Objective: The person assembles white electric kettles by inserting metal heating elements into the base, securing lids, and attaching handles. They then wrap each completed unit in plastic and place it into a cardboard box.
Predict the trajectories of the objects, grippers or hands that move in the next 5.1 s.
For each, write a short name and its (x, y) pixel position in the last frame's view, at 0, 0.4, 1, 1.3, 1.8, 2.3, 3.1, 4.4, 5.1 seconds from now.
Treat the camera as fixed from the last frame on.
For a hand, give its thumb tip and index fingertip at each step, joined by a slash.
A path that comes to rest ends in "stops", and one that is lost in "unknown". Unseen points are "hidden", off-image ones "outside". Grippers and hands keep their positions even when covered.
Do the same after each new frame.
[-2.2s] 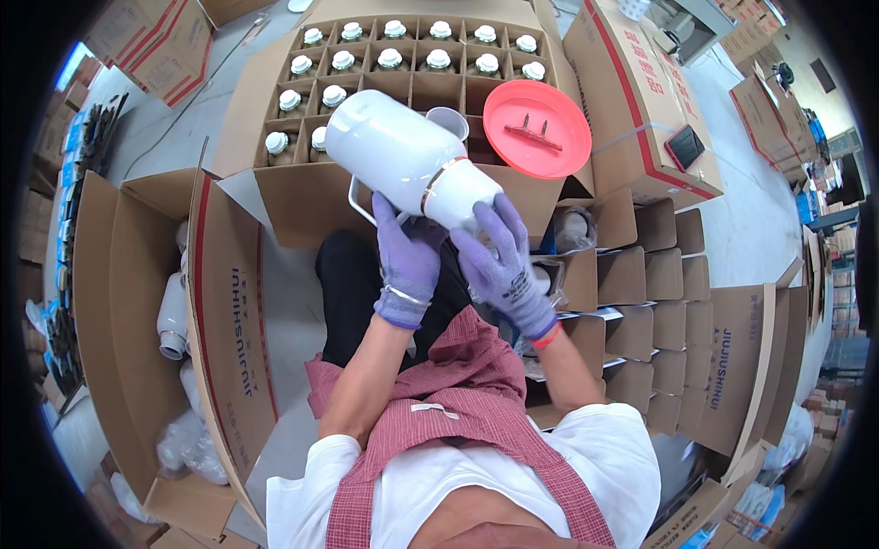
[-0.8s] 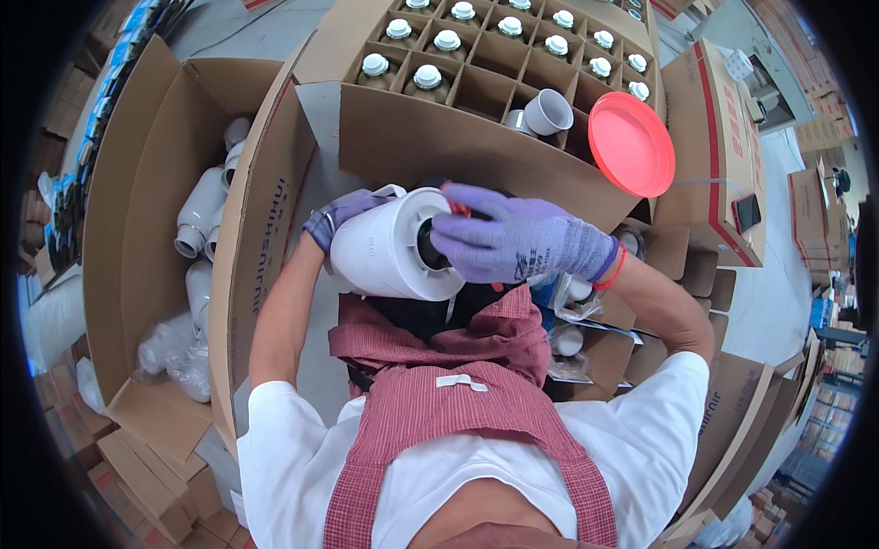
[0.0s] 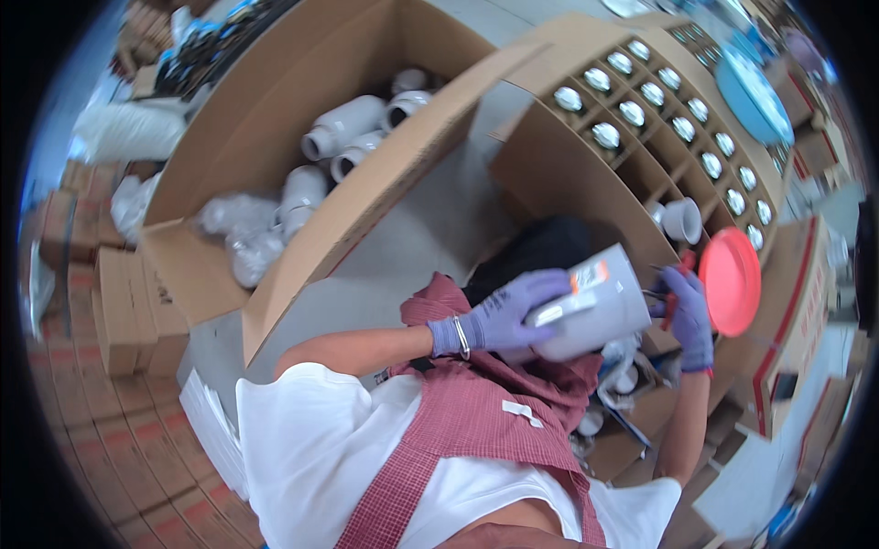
white kettle with handle: (591, 307) (565, 319) (565, 319) (565, 319) (565, 319) (565, 319) (648, 400) hidden hidden
red two-pronged tool: (680, 274) (734, 265) (729, 282) stops
clear plastic bag: (255, 253) (255, 253) (408, 134) (613, 166) (678, 221) (616, 260) (673, 402) hidden hidden
white kettle with handle: (302, 199) (302, 199) (302, 199) (302, 199) (302, 199) (302, 199) hidden (313, 199) (322, 183)
left hand: (552, 326)/(566, 284) (298, 146)/(291, 131) (412, 42)/(442, 47) (577, 75)/(626, 109) (610, 200)/(622, 203) (526, 276)/(542, 274) (607, 386)/(630, 359) (307, 186)/(293, 180) (290, 177)/(321, 187)
right hand: (671, 269)/(662, 271) (731, 274)/(735, 273) (540, 182)/(531, 157) (690, 163)/(669, 148) (635, 244)/(655, 206) (616, 336)/(614, 331) (590, 438)/(639, 457) (607, 405)/(622, 383) (582, 295)/(596, 267)

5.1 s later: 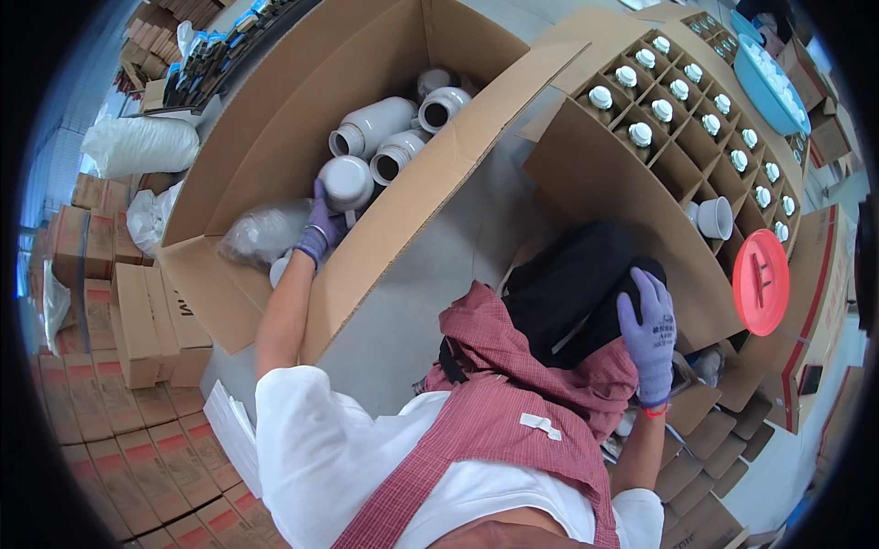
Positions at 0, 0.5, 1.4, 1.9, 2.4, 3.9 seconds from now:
white kettle with handle: (346, 189) (476, 144) (594, 328) (605, 339) (615, 332) (644, 305)
white cup lid: (345, 180) (529, 283) (762, 309) stops
round white base with black plug: hidden hidden (623, 295) (622, 312) (629, 287) (714, 176)
silver glass liner with white stopper: (639, 136) (639, 136) (639, 136) (639, 136) (639, 136) (668, 146)
left hand: (313, 185)/(345, 194) (484, 248)/(421, 177) (611, 261)/(622, 260) (593, 272)/(600, 267) (619, 307)/(644, 273) (616, 118)/(650, 137)
right hand: (626, 298)/(640, 270) (538, 316)/(580, 231) (596, 328)/(618, 303) (639, 353)/(645, 334) (639, 322)/(666, 283) (680, 180)/(697, 146)

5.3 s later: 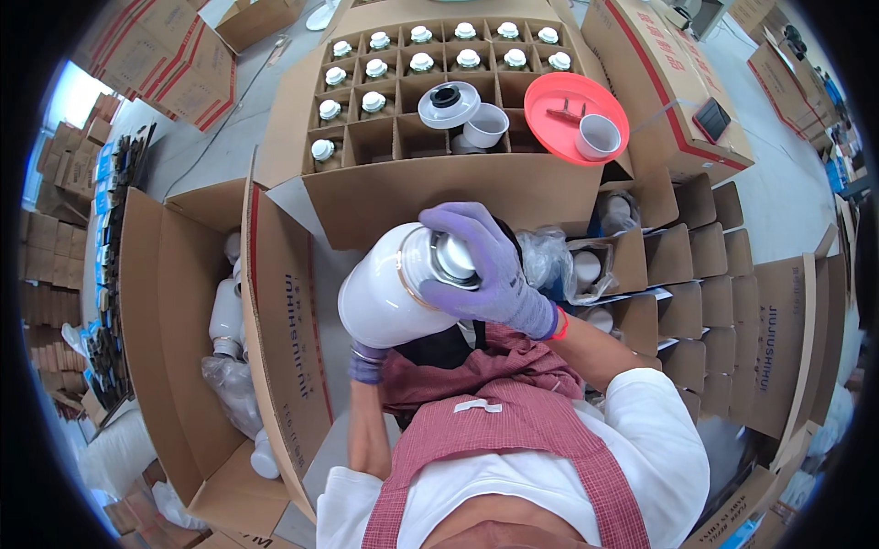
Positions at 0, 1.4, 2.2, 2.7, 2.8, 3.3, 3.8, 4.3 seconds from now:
white kettle with handle: (401, 285) (445, 316) (445, 316) (453, 327) (454, 325) (494, 343) (498, 280) (480, 271)
round white base with black plug: (448, 104) (405, 168) (434, 275) (456, 296) (463, 297) (540, 335) (568, 275) (529, 237)
silver glass liner with white stopper: (450, 258) (447, 294) hidden hidden hidden hidden hidden hidden
left hand: (384, 303)/(388, 287) (365, 176)/(401, 164) (425, 316)/(438, 271) (452, 330)/(456, 284) (425, 297)/(432, 265) (457, 317)/(472, 311) (464, 286)/(484, 268) (430, 266)/(442, 245)
right hand: (426, 289)/(433, 211) (436, 199)/(431, 168) (490, 210)/(478, 213) (451, 287)/(428, 273) (467, 294)/(443, 268) (532, 327)/(512, 289) (542, 234)/(517, 232) (525, 219)/(519, 192)

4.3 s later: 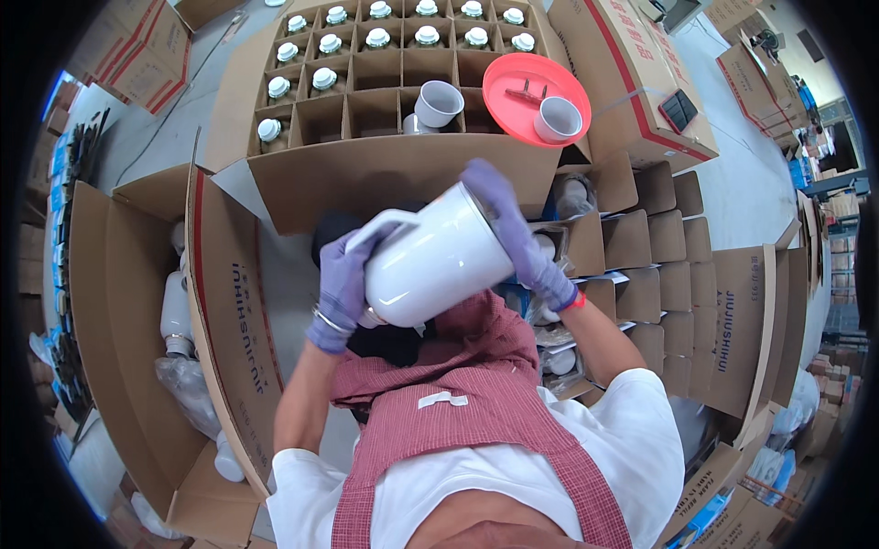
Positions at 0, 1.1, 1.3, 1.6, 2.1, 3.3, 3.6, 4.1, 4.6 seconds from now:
red two-pronged tool: (523, 97) (523, 97) (523, 97) (523, 97) hidden (464, 178) (527, 84) (515, 93) (515, 93)
white kettle with handle: (433, 258) (381, 164) (380, 161) (366, 158) (307, 167) (385, 238) (360, 199) (333, 151) (422, 294)
white cup lid: (438, 104) (459, 224) (444, 226) (439, 213) (346, 254) (390, 284) (401, 291) (408, 215) hidden
round white base with black plug: (483, 220) hidden hidden hidden (286, 98) (429, 190) (430, 203) (430, 225) (430, 247)
left hand: (380, 252)/(392, 229) (394, 223)/(367, 201) (366, 219)/(377, 199) (389, 215)/(375, 186) (289, 207)/(289, 184) (323, 246)/(332, 227) (347, 248)/(341, 224) (335, 210)/(339, 187) (395, 324)/(365, 292)
right hand: (481, 202)/(475, 173) (444, 240)/(471, 189) (427, 254)/(462, 199) (459, 218)/(457, 191) (475, 122)/(480, 115) (440, 154)/(443, 172) (502, 90)/(510, 69) (406, 246)/(436, 176) (402, 236)/(399, 230)

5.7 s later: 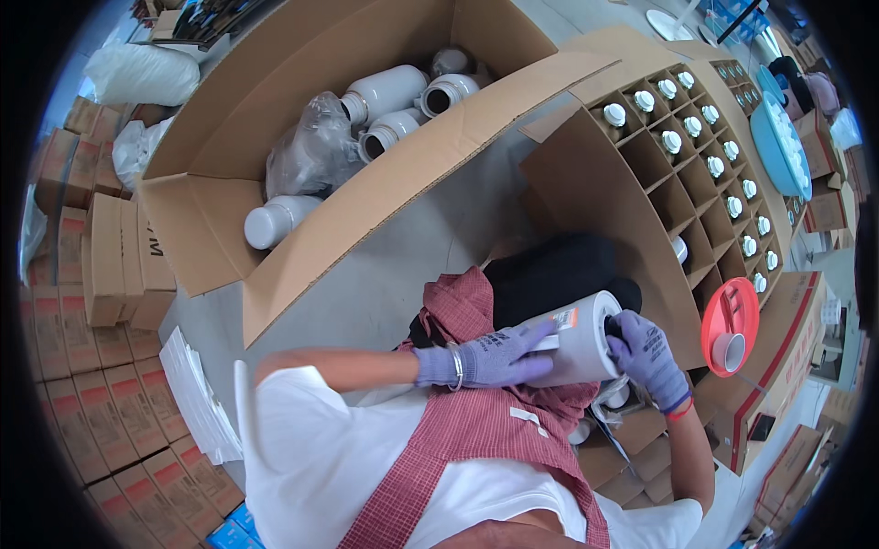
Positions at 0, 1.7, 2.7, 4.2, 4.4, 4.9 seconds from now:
white kettle with handle: (566, 343) (565, 338) (641, 416) hidden hidden hidden
round white base with black plug: (608, 334) (595, 315) hidden hidden hidden hidden
clear plastic bag: (313, 148) (633, 247) (670, 410) hidden hidden hidden
white kettle with handle: hidden (359, 172) hidden (321, 166) (311, 168) (622, 174)
white cup lid: hidden hidden hidden (354, 167) (346, 159) (653, 292)
left hand: (547, 355)/(554, 320) (613, 237)/(628, 216) (603, 402)/(626, 395) (333, 192)/(329, 170) (313, 173)/(305, 181) (565, 258)/(566, 245)
right hand: (607, 343)/(615, 329) (642, 293)/(658, 286) (592, 469)/(621, 499) (599, 459)/(605, 454) (622, 413)/(629, 401) (627, 313)/(685, 285)

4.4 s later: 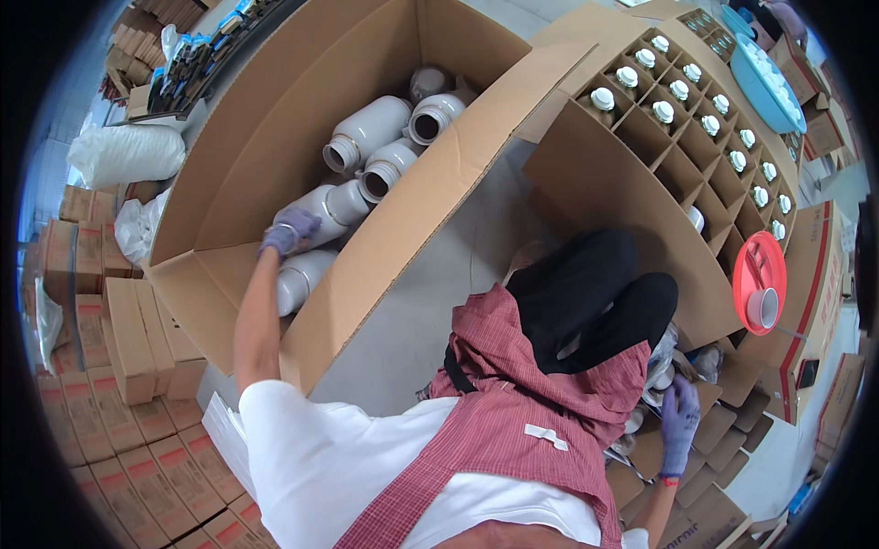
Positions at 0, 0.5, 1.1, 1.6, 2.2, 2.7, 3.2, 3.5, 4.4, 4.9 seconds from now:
white kettle with handle: (316, 218) (631, 167) (630, 338) (630, 338) (599, 336) (596, 332) (596, 332) (596, 332) (553, 301) (586, 270)
white cup lid: (349, 202) (682, 278) (728, 226) (721, 222) (721, 222) hidden hidden hidden hidden hidden
round white base with black plug: hidden hidden (674, 312) (674, 312) (660, 293) (691, 206) (687, 225) (702, 207) stops
silver glass liner with white stopper: (661, 114) (661, 114) (661, 114) (661, 114) (661, 114) (661, 114) (660, 114) (729, 122) (616, 326) (655, 287)
left hand: (320, 223)/(313, 232) (591, 263)/(590, 250) (573, 279)/(584, 264) (589, 245)/(613, 248) (619, 322)/(643, 277) (672, 179)/(687, 194) (685, 217)/(688, 187) (696, 182)/(681, 166) (524, 317)/(543, 282) (555, 307)/(573, 263)
right hand: (672, 392)/(676, 379) (662, 305)/(711, 261) (718, 242)/(745, 222) (667, 340)/(670, 327) (638, 331)/(664, 290) (687, 187)/(691, 190) (647, 121)/(653, 104) (731, 136)/(745, 117) (625, 361)/(670, 298) (668, 310)/(714, 271)

